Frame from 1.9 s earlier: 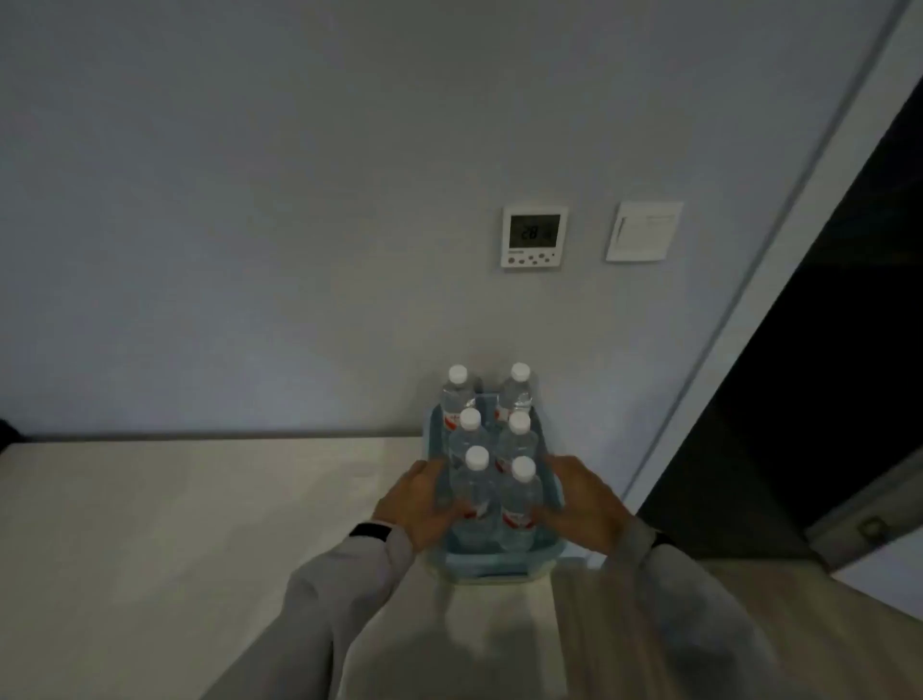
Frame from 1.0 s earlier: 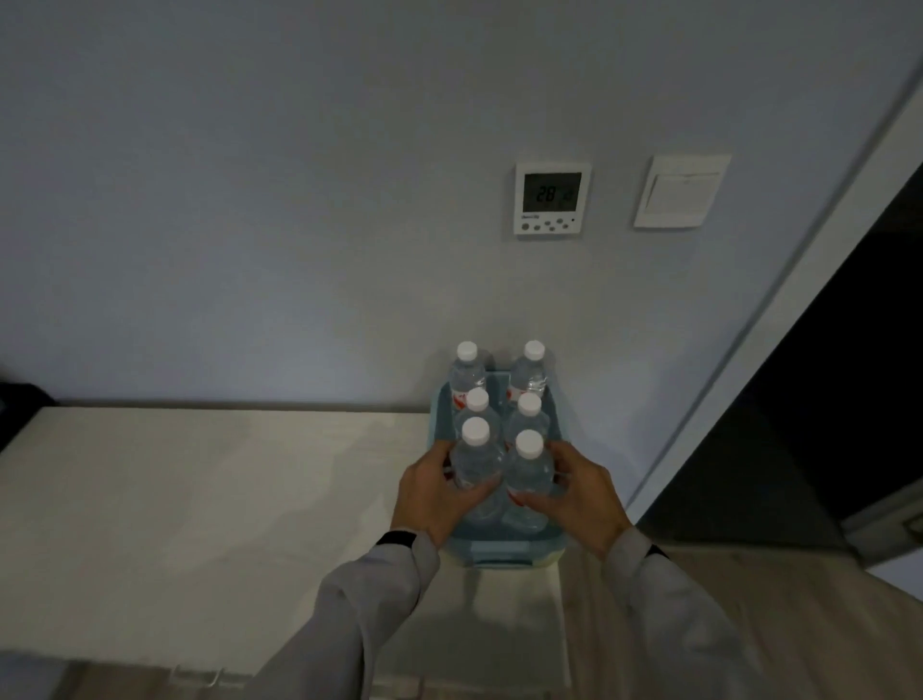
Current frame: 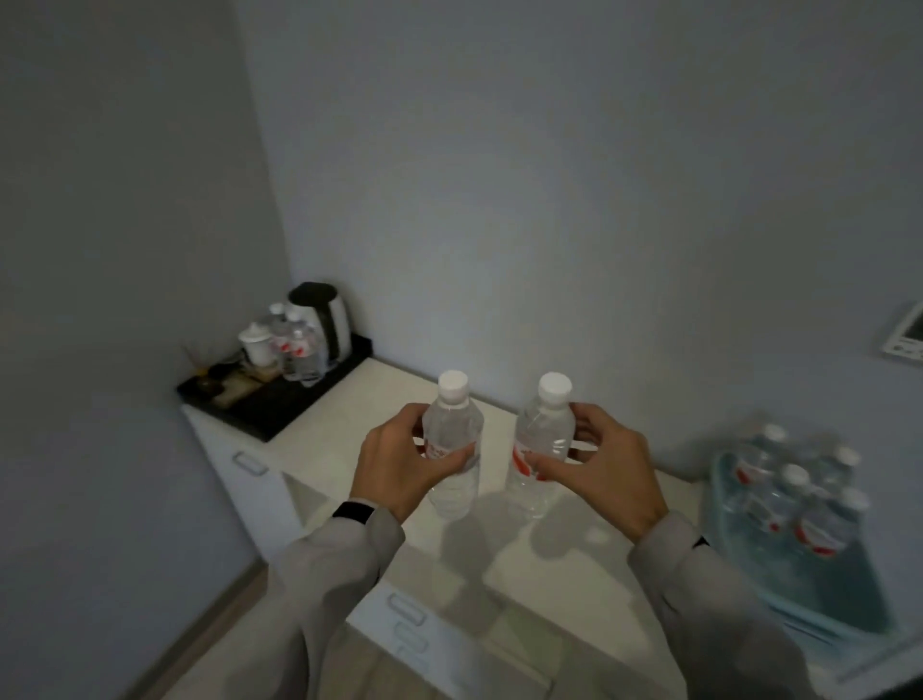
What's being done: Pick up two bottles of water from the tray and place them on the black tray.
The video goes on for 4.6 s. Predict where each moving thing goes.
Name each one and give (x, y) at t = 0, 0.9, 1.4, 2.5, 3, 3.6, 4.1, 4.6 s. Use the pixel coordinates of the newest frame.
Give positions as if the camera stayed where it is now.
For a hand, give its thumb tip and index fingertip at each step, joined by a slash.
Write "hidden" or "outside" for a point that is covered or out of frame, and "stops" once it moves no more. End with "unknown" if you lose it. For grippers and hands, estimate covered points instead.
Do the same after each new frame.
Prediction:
clear water bottle with white cap: (453, 445) (182, 339) (179, 322) (242, 331) (255, 343) stops
clear water bottle with white cap: (542, 445) (254, 340) (224, 333) (272, 347) (276, 352) (276, 356) (274, 355) (269, 351)
left hand: (475, 452)/(446, 420) (196, 340)/(181, 323) (189, 328)/(182, 306) (252, 334)/(251, 321) (261, 345)/(262, 337) (259, 346)/(268, 327) (260, 343)/(264, 327) (263, 336)/(270, 327)
right hand: (528, 466)/(552, 413) (242, 346)/(264, 318) (212, 339)/(239, 319) (261, 348)/(287, 339) (264, 352)/(293, 345) (265, 359)/(293, 346) (269, 353)/(293, 343) (266, 346)/(284, 336)

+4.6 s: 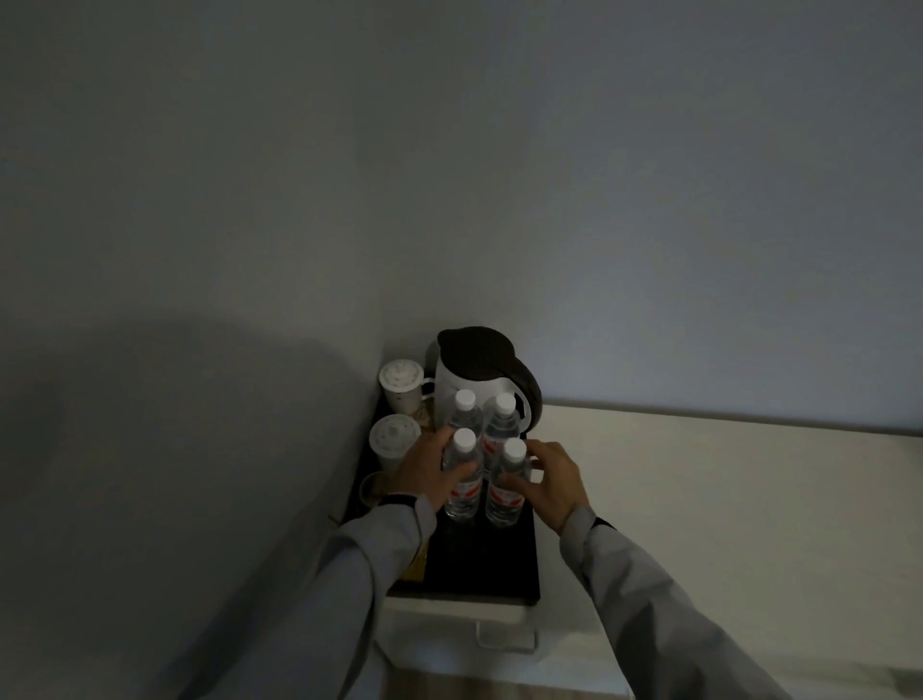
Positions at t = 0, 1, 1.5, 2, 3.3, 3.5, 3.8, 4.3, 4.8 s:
right hand: (500, 478)/(510, 449) (499, 462)/(506, 439) (500, 456)/(505, 438) (501, 456)/(506, 438) (498, 465)/(506, 440) (498, 465)/(508, 442) (499, 464)/(509, 443) (498, 464)/(508, 444) (495, 471)/(510, 441)

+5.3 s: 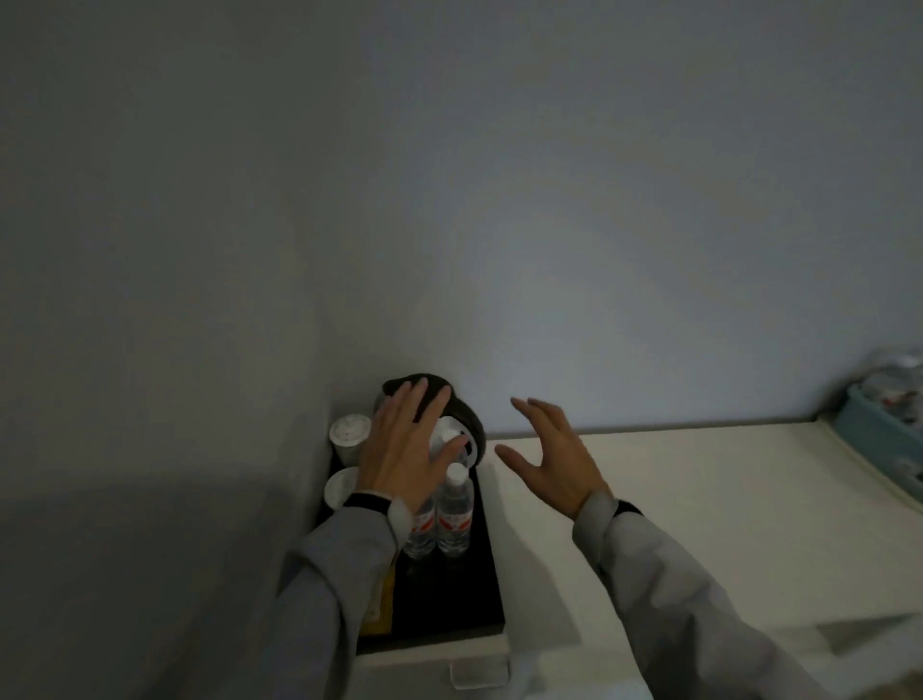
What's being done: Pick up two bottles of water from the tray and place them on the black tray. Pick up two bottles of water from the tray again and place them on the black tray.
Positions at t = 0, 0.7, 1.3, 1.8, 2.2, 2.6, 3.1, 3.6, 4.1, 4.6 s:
clear water bottle with white cap: hidden outside outside outside outside outside (916, 422) outside outside outside
left hand: (460, 435)/(443, 387) (894, 457)/(848, 368) outside outside outside outside outside outside outside outside
right hand: (499, 448)/(515, 401) outside outside outside outside outside outside outside outside outside

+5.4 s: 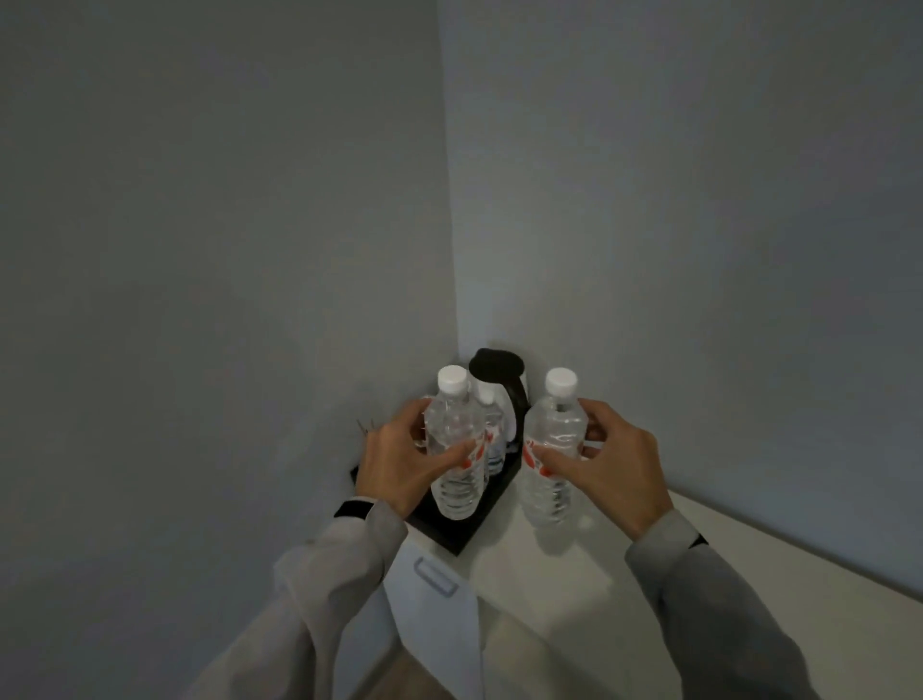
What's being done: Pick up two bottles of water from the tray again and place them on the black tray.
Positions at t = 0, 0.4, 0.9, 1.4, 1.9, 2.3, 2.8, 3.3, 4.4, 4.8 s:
clear water bottle with white cap: (456, 443) (383, 425) (390, 430) (419, 446) (426, 453) (428, 457) (427, 455) (432, 460) stops
clear water bottle with white cap: (552, 447) (479, 446) (453, 460) (463, 481) stops
left hand: (475, 445)/(445, 404) (380, 424)/(377, 390) (384, 429)/(383, 404) (414, 444)/(416, 416) (427, 445)/(428, 417) (424, 450)/(428, 425) (419, 450)/(425, 419) (419, 449)/(429, 423) stops
right hand: (535, 455)/(559, 406) (426, 434)/(467, 403) (400, 438)/(440, 418) (422, 449)/(456, 441) (428, 450)/(461, 447) (428, 455)/(463, 449) (429, 460)/(460, 447) (436, 461)/(463, 449) (440, 458)/(463, 440) (440, 460)/(464, 441)

